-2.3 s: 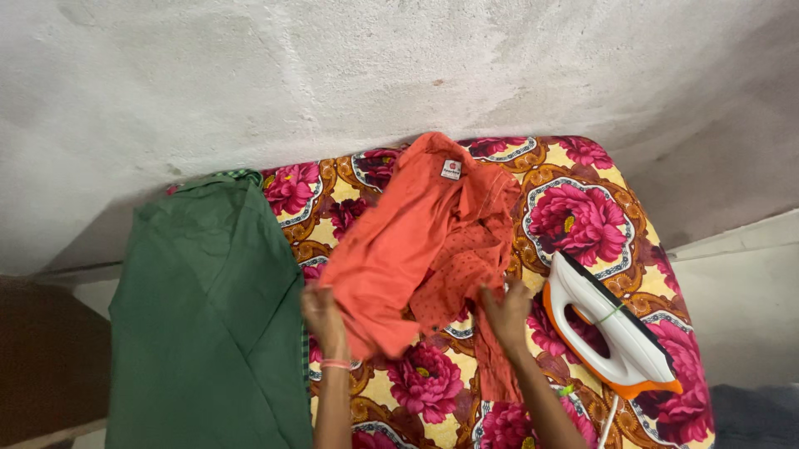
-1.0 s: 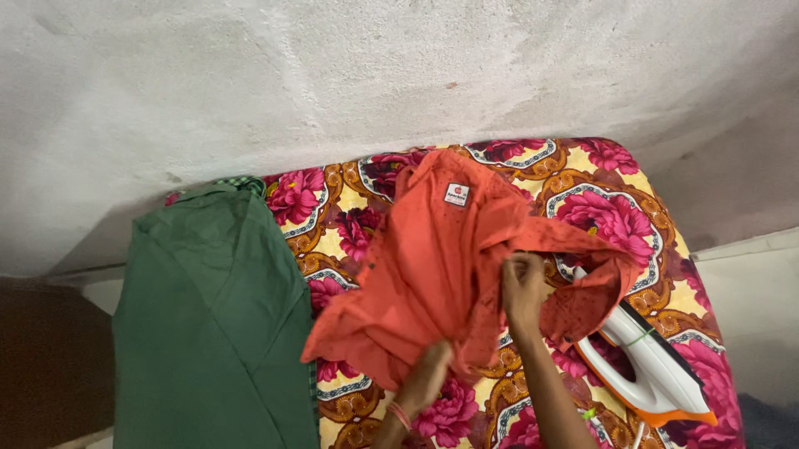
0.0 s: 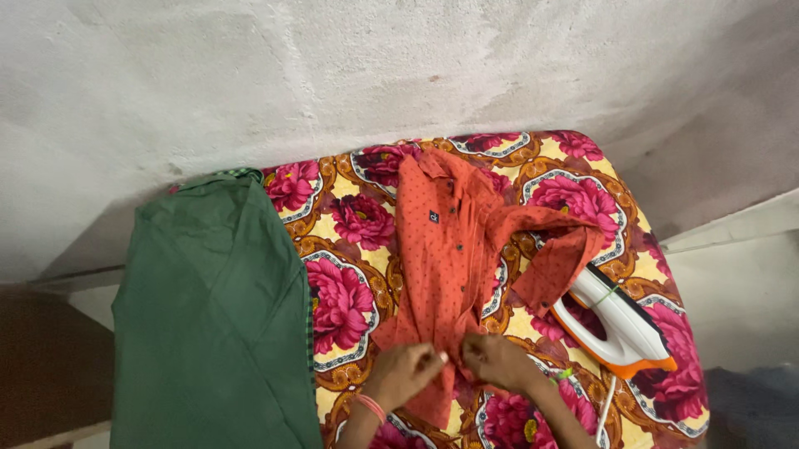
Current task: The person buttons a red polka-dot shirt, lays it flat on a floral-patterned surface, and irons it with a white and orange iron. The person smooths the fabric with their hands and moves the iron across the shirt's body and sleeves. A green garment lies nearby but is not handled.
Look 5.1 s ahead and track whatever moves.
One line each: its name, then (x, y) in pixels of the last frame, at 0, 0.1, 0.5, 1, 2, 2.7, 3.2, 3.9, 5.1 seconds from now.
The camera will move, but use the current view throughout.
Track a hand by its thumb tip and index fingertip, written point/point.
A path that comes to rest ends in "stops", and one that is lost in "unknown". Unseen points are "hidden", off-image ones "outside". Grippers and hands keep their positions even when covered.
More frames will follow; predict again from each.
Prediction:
red polka-dot shirt: (447, 268) (447, 266) (448, 280) (451, 312) (458, 327) (463, 343) (470, 338) (468, 336) (452, 304)
left hand: (442, 357)/(431, 361) (426, 331)/(419, 336) (424, 319)/(408, 305) (422, 262)/(413, 262) (454, 276)/(453, 280) (463, 293)/(459, 290) (461, 292)/(459, 286) (457, 285)/(457, 281) (422, 271)/(421, 268)
right hand: (470, 348)/(471, 349) (478, 327)/(477, 330) (471, 295)/(498, 267) (498, 273)/(490, 259) (466, 290)/(464, 278) (471, 305)/(472, 289) (473, 290)/(471, 280) (466, 282)/(468, 278) (470, 269)/(475, 265)

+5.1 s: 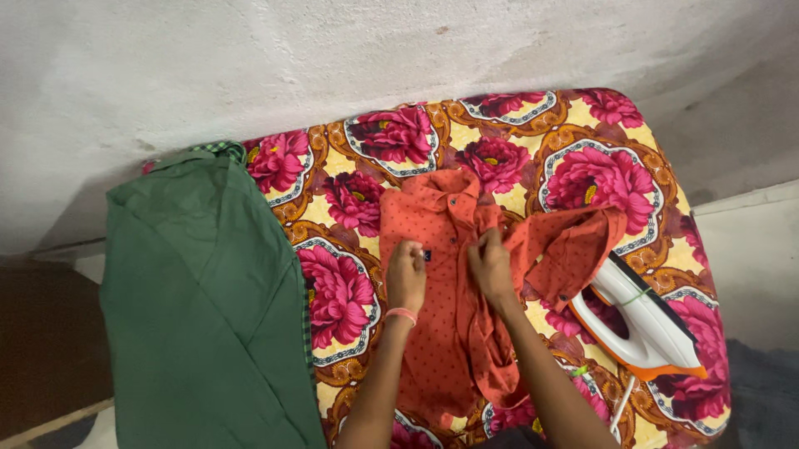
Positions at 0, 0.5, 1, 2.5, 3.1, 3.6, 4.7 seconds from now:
red polka-dot shirt: (452, 287) (465, 284) (465, 286) (457, 283) (473, 275) (465, 275) (464, 276)
left hand: (420, 251)/(418, 248) (445, 251)/(442, 243) (452, 255)/(453, 256) (439, 293)/(438, 289) (455, 287)/(450, 282) (456, 296)/(455, 298) (461, 292)/(459, 295)
right hand: (473, 248)/(479, 243) (477, 248)/(472, 244) (466, 257)/(464, 255) (468, 300)/(472, 294) (491, 292)/(485, 296) (474, 304)/(473, 294) (470, 304)/(475, 299)

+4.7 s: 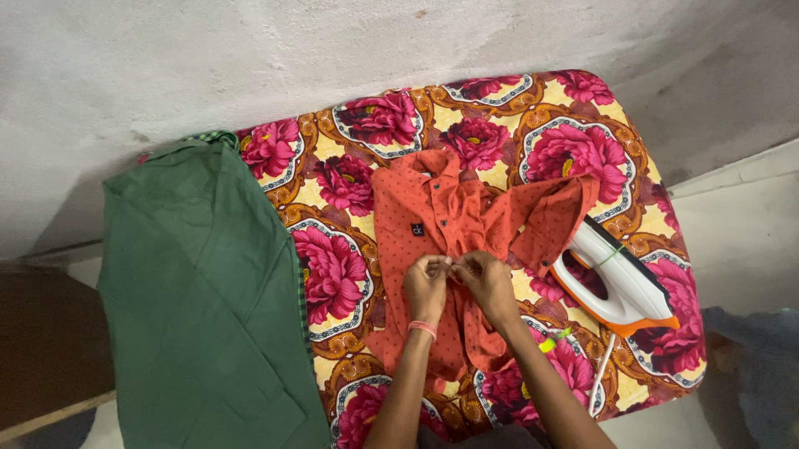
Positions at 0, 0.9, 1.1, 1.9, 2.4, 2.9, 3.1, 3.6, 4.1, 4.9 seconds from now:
red polka-dot shirt: (452, 243) (454, 249) (454, 250) (453, 250) (452, 256) stops
left hand: (449, 259)/(448, 263) (448, 296)/(441, 286) (442, 308)/(442, 291) (455, 294)/(453, 298) (456, 297)/(456, 299) (458, 297)/(460, 298) (458, 298)/(460, 298) (456, 299)/(459, 301) (455, 296)/(457, 298) (454, 291)/(454, 293)
right hand: (458, 268)/(463, 264) (465, 301)/(489, 291) (459, 310)/(485, 288) (495, 295)/(485, 290) (477, 293)/(476, 293) (474, 297)/(474, 295) (472, 298)/(467, 297) (468, 302)/(464, 299) (470, 308)/(468, 300) (467, 301)/(463, 300)

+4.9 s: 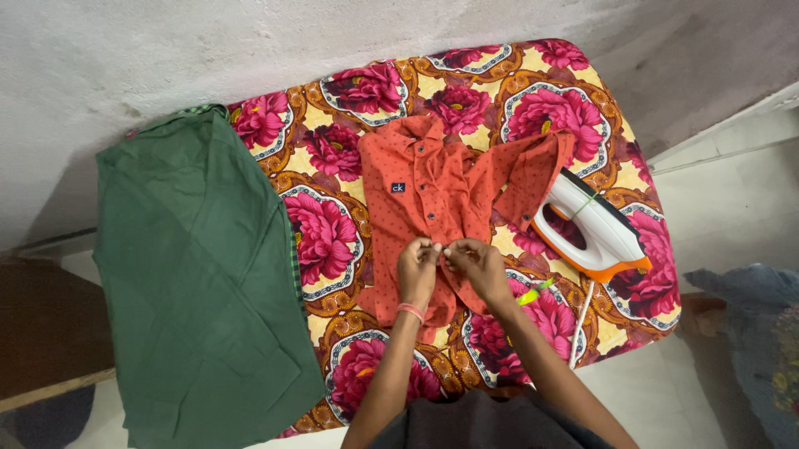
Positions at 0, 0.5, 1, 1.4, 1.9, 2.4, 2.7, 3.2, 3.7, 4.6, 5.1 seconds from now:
red polka-dot shirt: (434, 212) (429, 214) (430, 215) (433, 214) (430, 219) (429, 218) (427, 219) (437, 222) (433, 227) stops
left hand: (438, 244)/(438, 248) (446, 277)/(435, 266) (442, 284)/(438, 286) (449, 280)/(447, 280) (449, 280)/(447, 281) (446, 276)/(440, 274) (444, 273)/(435, 267) (431, 283)/(435, 286) (429, 293)/(424, 298) (459, 316)/(454, 315) (459, 313)/(451, 317)
right hand: (450, 252)/(448, 252) (465, 279)/(474, 275) (471, 284)/(472, 283) (464, 284)/(461, 283) (463, 285)/(458, 285) (455, 287)/(456, 285) (460, 275)/(456, 278) (478, 292)/(479, 290) (469, 304)/(473, 299) (472, 321)/(471, 313) (473, 323)/(470, 311)

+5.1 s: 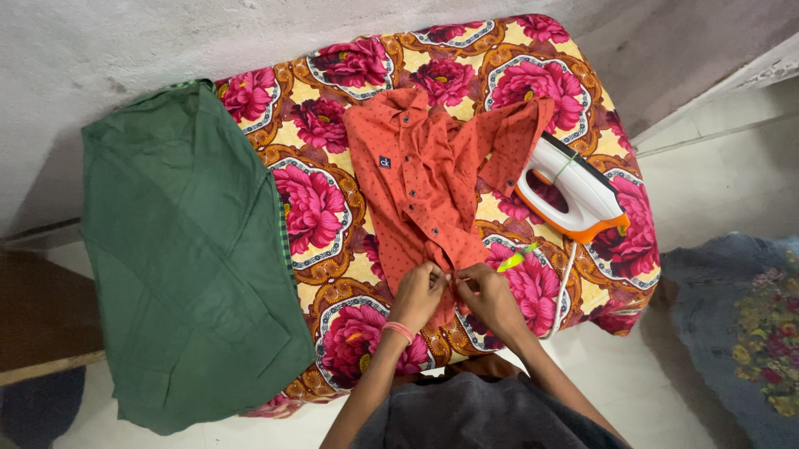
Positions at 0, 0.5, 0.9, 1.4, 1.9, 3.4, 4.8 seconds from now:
red polka-dot shirt: (423, 196) (422, 195) (421, 195) (422, 195) (421, 196) (426, 190) (391, 215)
left hand: (447, 276)/(440, 280) (446, 274)/(443, 280) (443, 270)/(440, 281) (439, 273)/(442, 274) (445, 270)/(443, 273) (417, 244)/(416, 243) (362, 198)/(361, 190)
right hand: (460, 285)/(458, 275) (454, 280)/(461, 275) (448, 282)/(453, 275) (451, 279)/(457, 271) (452, 279)/(457, 270) (447, 235)/(466, 226) (418, 164)/(401, 170)

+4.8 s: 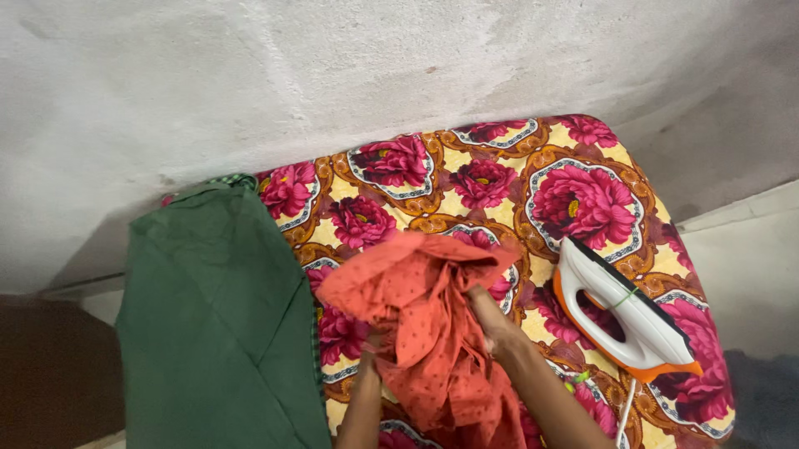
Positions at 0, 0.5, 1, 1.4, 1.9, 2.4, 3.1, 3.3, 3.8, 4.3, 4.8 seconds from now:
red polka-dot shirt: (431, 324) (459, 331) (449, 311) (424, 304) (418, 170) (436, 190) (448, 223) (443, 229) (442, 257) (433, 255) (435, 254)
left hand: (401, 301)/(399, 287) (436, 311)/(433, 293) (369, 296)/(367, 289) (318, 286)/(321, 295) (311, 192)/(287, 183) (432, 286)/(434, 274) (387, 315)/(393, 312) (418, 299)/(417, 300) (382, 322)/(389, 309) (340, 330)/(349, 326) (376, 338)/(391, 344)
right hand: (463, 280)/(443, 278) (446, 291)/(490, 266) (487, 277)/(493, 275) (500, 272)/(502, 281) (537, 165)/(541, 181) (486, 272)/(476, 271) (538, 303)/(524, 306) (527, 315)/(511, 317) (580, 312)/(563, 310) (560, 315)/(551, 319) (535, 329)/(526, 335)

